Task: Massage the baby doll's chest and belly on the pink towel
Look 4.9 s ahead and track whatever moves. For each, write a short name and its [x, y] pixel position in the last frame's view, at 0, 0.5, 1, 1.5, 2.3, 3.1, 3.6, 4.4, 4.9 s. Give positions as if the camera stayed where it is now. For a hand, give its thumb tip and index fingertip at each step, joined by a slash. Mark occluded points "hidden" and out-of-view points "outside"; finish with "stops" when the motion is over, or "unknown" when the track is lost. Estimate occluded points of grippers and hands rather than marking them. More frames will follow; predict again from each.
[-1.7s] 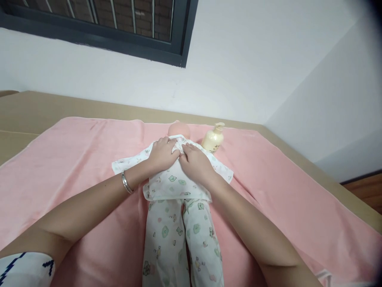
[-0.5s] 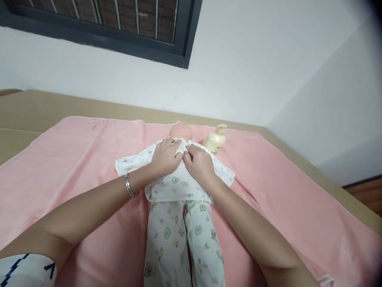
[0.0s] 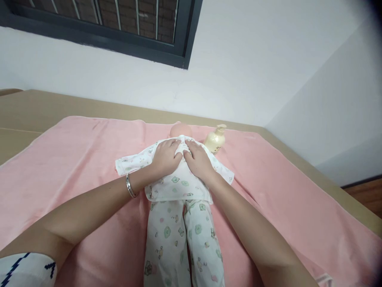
left hand: [178, 151]/[181, 141] [176, 146]/[178, 140] [179, 151]/[181, 145] [180, 159]/[184, 147] [176, 148]/[178, 141] [185, 143]/[188, 136] [197, 117]/[208, 124] [177, 125]/[206, 136] [176, 145]/[181, 142]
right hand: [185, 150]/[184, 140] [184, 154]/[183, 144] [186, 151]/[185, 142] [187, 148]/[183, 141] [188, 149]/[185, 139] [195, 148]/[190, 134] [215, 134]/[212, 125] [160, 180]/[172, 138] [181, 156]/[170, 149]

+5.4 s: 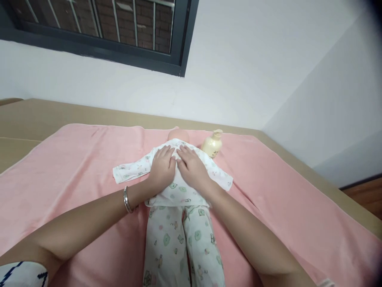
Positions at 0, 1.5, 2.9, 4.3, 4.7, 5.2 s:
left hand: [172, 157]/[176, 148] [175, 156]/[178, 151] [176, 157]/[176, 148] [180, 161]/[178, 151] [179, 157]/[178, 147] [179, 157]/[176, 146]
right hand: [179, 159]/[176, 150] [182, 162]/[180, 152] [182, 156]/[181, 146] [186, 154]/[184, 148] [185, 159]/[183, 160] [186, 156]/[184, 154]

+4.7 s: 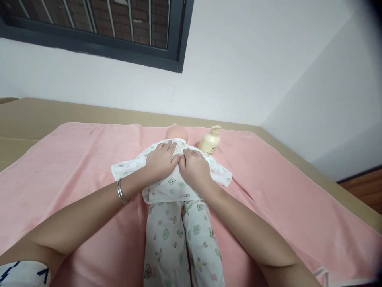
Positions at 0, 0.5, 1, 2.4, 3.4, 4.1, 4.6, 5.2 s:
right hand: [183, 155]/[181, 156] [184, 152]/[182, 151] [183, 152]/[181, 146] [181, 155]/[182, 146] [182, 157]/[180, 147] [181, 156]/[177, 149] [179, 153]/[181, 143] [180, 154]/[178, 141]

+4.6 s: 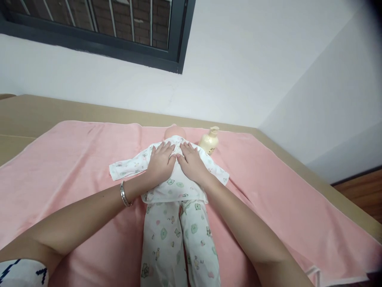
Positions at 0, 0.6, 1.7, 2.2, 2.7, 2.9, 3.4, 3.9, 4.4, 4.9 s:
left hand: [172, 154]/[175, 145] [170, 152]/[172, 145] [188, 124]/[199, 128] [190, 116]/[209, 126] [178, 139]/[191, 136] [175, 142]/[182, 140] [171, 152]/[174, 143] [171, 153]/[173, 145] [171, 154]/[171, 145] [174, 154]/[173, 145]
right hand: [177, 153]/[179, 143] [179, 153]/[177, 141] [205, 139]/[208, 123] [193, 138]/[192, 123] [165, 164]/[163, 138] [177, 155]/[173, 140] [175, 156]/[174, 145] [178, 155]/[180, 145] [181, 153]/[178, 145] [183, 152]/[184, 144]

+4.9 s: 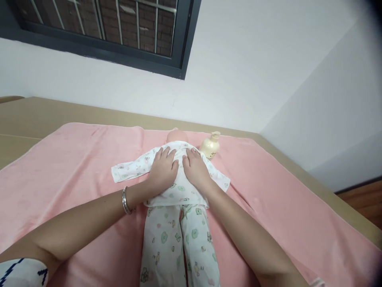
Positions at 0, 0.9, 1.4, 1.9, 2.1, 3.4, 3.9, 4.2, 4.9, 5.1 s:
right hand: [184, 156]/[186, 148] [181, 158]/[179, 151] [179, 159]/[177, 151] [180, 157]/[180, 148] [184, 155]/[180, 148] [185, 154]/[179, 150] [179, 160]/[176, 151] [183, 153]/[179, 146] [181, 157]/[175, 149] [184, 153]/[177, 149]

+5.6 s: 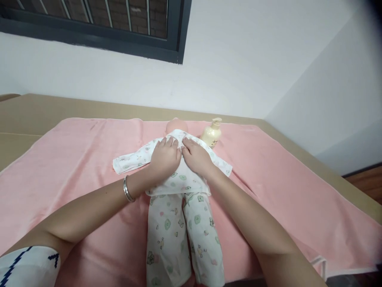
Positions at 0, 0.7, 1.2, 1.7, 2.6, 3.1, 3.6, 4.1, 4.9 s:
left hand: [177, 148]/[177, 142] [174, 145]/[176, 138] [171, 142]/[175, 137] [170, 143]/[176, 137] [187, 113]/[199, 120] [191, 107]/[213, 114] [181, 115]/[208, 124] unknown
right hand: [183, 147]/[177, 141] [183, 143]/[178, 136] [181, 146]/[178, 135] [180, 145]/[179, 132] [214, 131]/[213, 115] [211, 124]/[210, 117] [172, 152]/[183, 126] [153, 177]/[160, 137] [173, 157]/[169, 143]

